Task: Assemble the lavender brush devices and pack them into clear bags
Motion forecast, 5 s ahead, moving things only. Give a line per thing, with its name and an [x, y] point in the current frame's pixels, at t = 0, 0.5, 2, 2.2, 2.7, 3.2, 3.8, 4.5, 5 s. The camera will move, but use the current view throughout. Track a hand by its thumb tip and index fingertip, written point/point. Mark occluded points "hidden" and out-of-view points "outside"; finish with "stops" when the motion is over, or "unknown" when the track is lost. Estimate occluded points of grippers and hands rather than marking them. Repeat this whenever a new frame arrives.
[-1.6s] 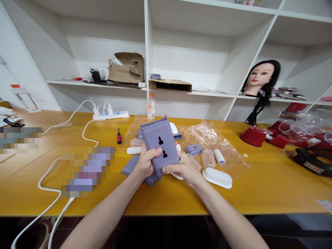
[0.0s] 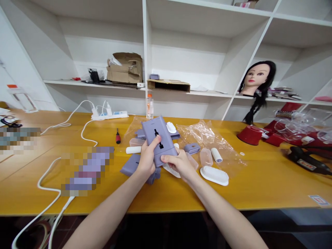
lavender plastic case with two keyhole slots: [159, 141] [158, 144] [161, 137] [139, 128] [148, 133] [161, 138] [153, 141] [155, 142] [149, 143]
left hand: [160, 135]/[159, 135] [152, 134]/[160, 131] [158, 137]/[167, 137] [144, 129]/[150, 127] [143, 130]/[154, 128] [164, 144]/[164, 137] [160, 145]/[164, 136] [156, 137]/[160, 130] [147, 140]/[153, 129]

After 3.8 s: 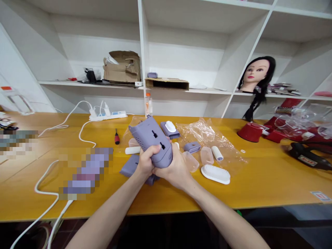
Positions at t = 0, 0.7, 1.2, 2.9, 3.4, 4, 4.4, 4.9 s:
lavender plastic case with two keyhole slots: [153, 141] [154, 142] [149, 144] [167, 129] [170, 134] [171, 134] [170, 133] [177, 137]
left hand: [160, 145]/[163, 135] [155, 137]/[160, 129] [146, 140]/[152, 128] [168, 152]/[167, 140] [169, 154]/[169, 141] [174, 154]/[168, 139] [174, 153]/[168, 140] [178, 160]/[173, 144]
right hand: [153, 167]/[164, 145] [156, 168]/[167, 148] [151, 171]/[162, 148] [174, 150]/[174, 143] [176, 144]/[170, 138] [177, 143]/[172, 135] [175, 144]/[171, 138] [170, 148]/[174, 141]

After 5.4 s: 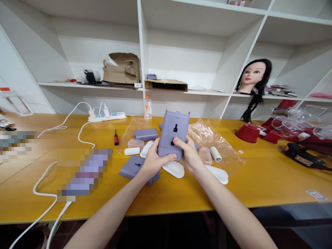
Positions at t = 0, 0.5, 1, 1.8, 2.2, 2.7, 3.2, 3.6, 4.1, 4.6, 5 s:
lavender plastic case with two keyhole slots: [174, 135] [178, 140] [178, 140] [187, 135] [181, 138] [176, 141] [175, 142] [176, 140] [182, 140] [173, 134] [140, 123]
left hand: [176, 155]/[170, 140] [179, 165]/[177, 154] [178, 166]/[177, 155] [170, 150]/[166, 142] [175, 157]/[176, 150] [172, 161]/[171, 155] [177, 162]/[174, 150] [176, 158]/[171, 148] [171, 153]/[168, 144] [170, 150]/[164, 143] [147, 132]/[150, 133]
right hand: [174, 137]/[174, 132] [183, 129]/[172, 127] [183, 132]/[172, 127] [190, 132]/[180, 128] [188, 136]/[179, 133] [184, 140]/[179, 139] [177, 138]/[178, 131] [175, 138]/[185, 123] [173, 137]/[188, 125] [182, 131]/[185, 123] [192, 126]/[193, 124]

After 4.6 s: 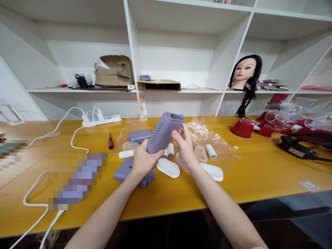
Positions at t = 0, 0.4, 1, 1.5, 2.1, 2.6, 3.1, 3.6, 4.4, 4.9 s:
lavender plastic case with two keyhole slots: [165, 133] [131, 125] [162, 137] [172, 145] [172, 145] [172, 145] [173, 146] [171, 147] [178, 140] [176, 143]
left hand: [163, 150]/[158, 143] [139, 134]/[142, 135] [155, 144]/[158, 155] [163, 147]/[167, 164] [165, 150]/[167, 163] [167, 151]/[168, 164] [173, 166]/[171, 149] [162, 156]/[161, 144] [171, 159]/[167, 147] [171, 165]/[166, 157]
right hand: [173, 131]/[176, 123] [184, 125]/[185, 123] [179, 137]/[174, 137] [179, 137]/[169, 140] [178, 139]/[173, 137] [178, 141]/[174, 136] [177, 144]/[176, 136] [169, 157]/[172, 141] [184, 140]/[178, 135] [182, 137]/[177, 135]

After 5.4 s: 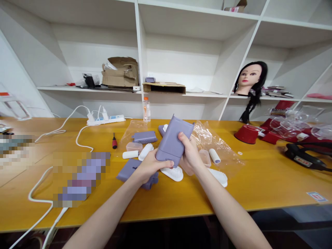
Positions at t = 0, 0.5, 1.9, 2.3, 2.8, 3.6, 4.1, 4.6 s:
lavender plastic case with two keyhole slots: [175, 142] [176, 140] [174, 138] [176, 139] [162, 135] [171, 140] [177, 146] [178, 147]
left hand: [174, 162]/[171, 155] [174, 160]/[169, 151] [164, 153]/[162, 147] [167, 153]/[163, 144] [167, 151]/[166, 145] [163, 144]/[172, 151] [160, 143]/[160, 146] [158, 145]/[161, 145]
right hand: [179, 132]/[176, 132] [181, 135]/[179, 132] [160, 142]/[179, 128] [166, 140]/[180, 128] [179, 131]/[174, 130] [181, 131]/[175, 134] [183, 136]/[179, 139] unknown

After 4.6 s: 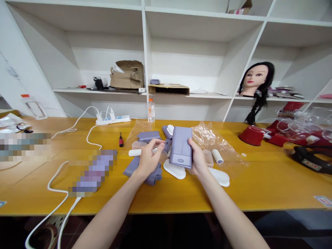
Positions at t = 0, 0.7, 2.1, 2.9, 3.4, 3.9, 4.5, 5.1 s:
lavender plastic case with two keyhole slots: [181, 146] [182, 147] [185, 145] [185, 148] [188, 153] stops
left hand: [163, 144]/[165, 144] [178, 163]/[174, 143] [169, 155]/[170, 145] [176, 159]/[170, 138] [175, 158]/[173, 139] [173, 160]/[172, 138] stops

